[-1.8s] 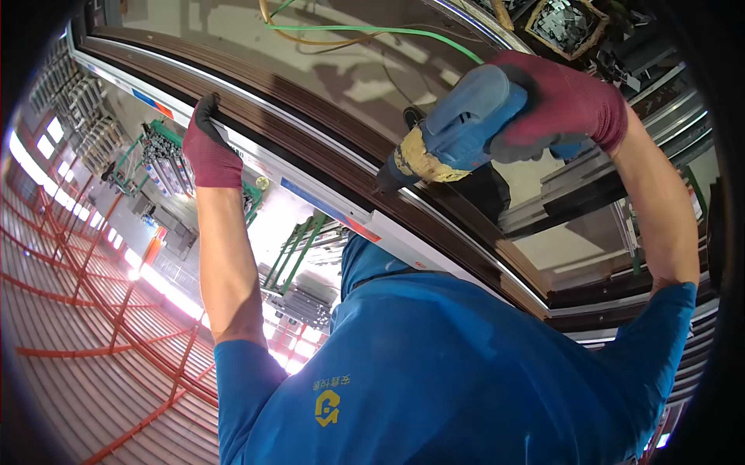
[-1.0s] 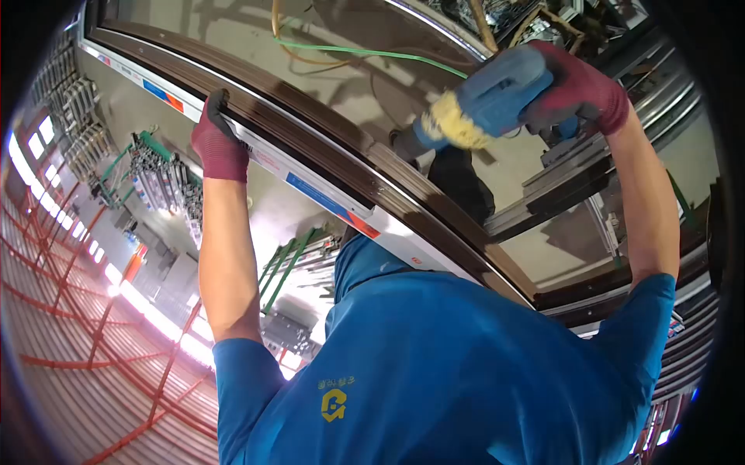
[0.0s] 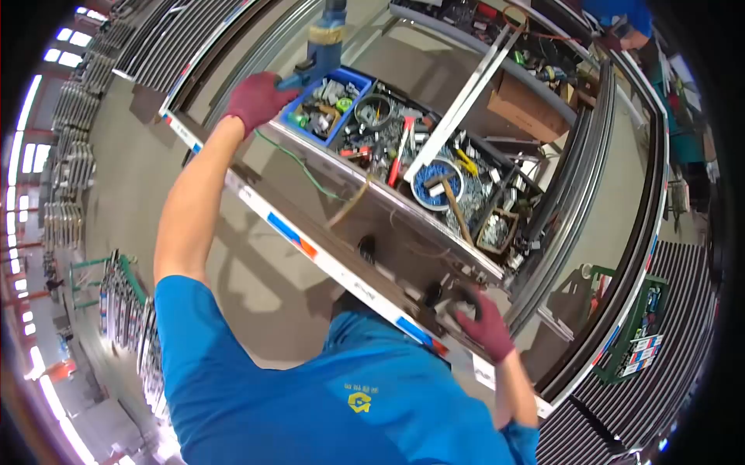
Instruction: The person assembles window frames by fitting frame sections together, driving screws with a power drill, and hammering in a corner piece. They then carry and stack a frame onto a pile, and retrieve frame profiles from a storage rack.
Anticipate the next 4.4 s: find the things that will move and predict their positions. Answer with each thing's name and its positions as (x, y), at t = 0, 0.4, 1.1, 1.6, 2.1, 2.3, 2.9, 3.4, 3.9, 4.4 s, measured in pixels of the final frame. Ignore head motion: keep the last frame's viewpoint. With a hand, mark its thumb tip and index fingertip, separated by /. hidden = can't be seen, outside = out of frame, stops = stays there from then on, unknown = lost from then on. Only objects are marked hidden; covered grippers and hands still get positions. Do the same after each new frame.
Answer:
blue power drill: (325, 49) (316, 77) (331, 85) (324, 93) (324, 93) hidden hidden hidden hidden hidden
left hand: (304, 96)/(282, 92) (318, 87)/(307, 88) (343, 102)/(335, 87) (311, 280)/(331, 247) (302, 263)/(316, 238) (309, 252)/(317, 235) (253, 281)/(271, 280) (179, 308)/(186, 304) (154, 316)/(158, 312) (124, 279)/(128, 276)
right hand: (455, 312)/(460, 285) (423, 310)/(440, 298) (425, 314)/(448, 304) (425, 347)/(447, 343) (269, 381)/(278, 383) (215, 339)/(211, 337) (163, 308)/(165, 300) (130, 280)/(134, 273) (130, 287)/(132, 282) (150, 310)/(147, 305)

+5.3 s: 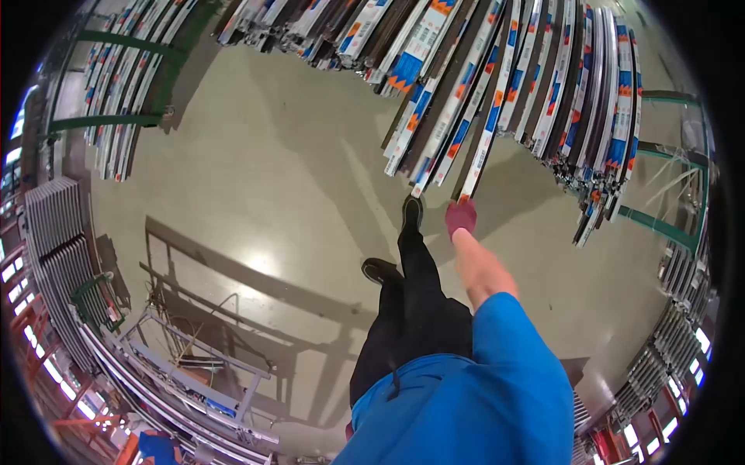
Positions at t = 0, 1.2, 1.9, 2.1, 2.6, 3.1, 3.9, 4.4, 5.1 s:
long aluminium profile with printed white film: (501, 81) (385, 190) (295, 308) (262, 337) (197, 383) (146, 401) (121, 390) (121, 398) (114, 391)
left hand: (358, 413)/(358, 411) (244, 407)/(242, 387) (231, 443)/(233, 430) (212, 443)/(216, 433) (179, 437)/(180, 432) (138, 382)/(140, 373) (124, 384)/(125, 379) (118, 376)/(117, 368) (117, 371)/(116, 367)
right hand: (449, 197)/(458, 198) (324, 461)/(297, 443) (446, 169)/(429, 145) (390, 228)/(372, 208) (240, 339)/(226, 328) (143, 384)/(139, 379) (113, 372)/(112, 365) (121, 388)/(122, 385) (118, 362)/(121, 360)

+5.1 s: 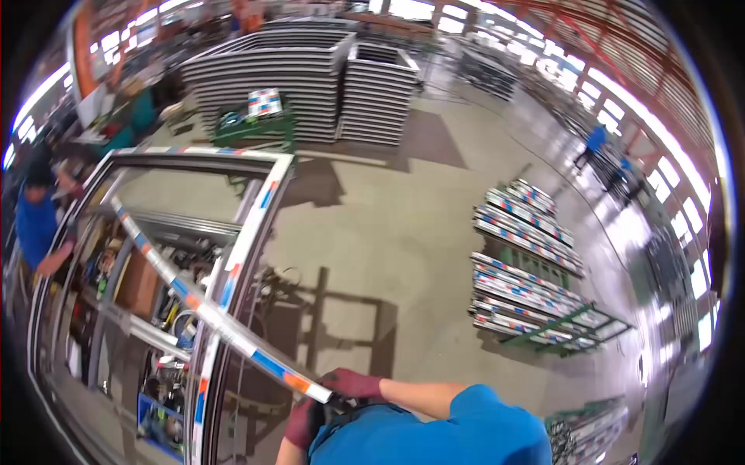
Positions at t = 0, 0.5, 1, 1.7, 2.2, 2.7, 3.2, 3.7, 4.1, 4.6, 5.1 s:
long aluminium profile with printed white film: (209, 314) (215, 303) (214, 303) (235, 337) (226, 341) (230, 334) (236, 329) (244, 328) (249, 327) (232, 313) (217, 292)
left hand: (327, 407)/(328, 398) (320, 405)/(321, 402) (316, 413)/(315, 408) (325, 398)/(326, 396) (319, 399)/(314, 392) (299, 406)/(284, 396) (324, 395)/(321, 390) (317, 388)/(314, 385) (304, 385)/(294, 378) (294, 381)/(282, 375) (286, 377)/(273, 371)
right hand: (326, 390)/(320, 386) (326, 389)/(330, 387) (337, 385)/(336, 384) (339, 392)/(326, 380) (323, 393)/(316, 386) (326, 367)/(322, 372) (335, 380)/(333, 384) (344, 384)/(336, 384) (393, 391)/(370, 388) (397, 425)/(378, 424) (405, 405)/(391, 398)

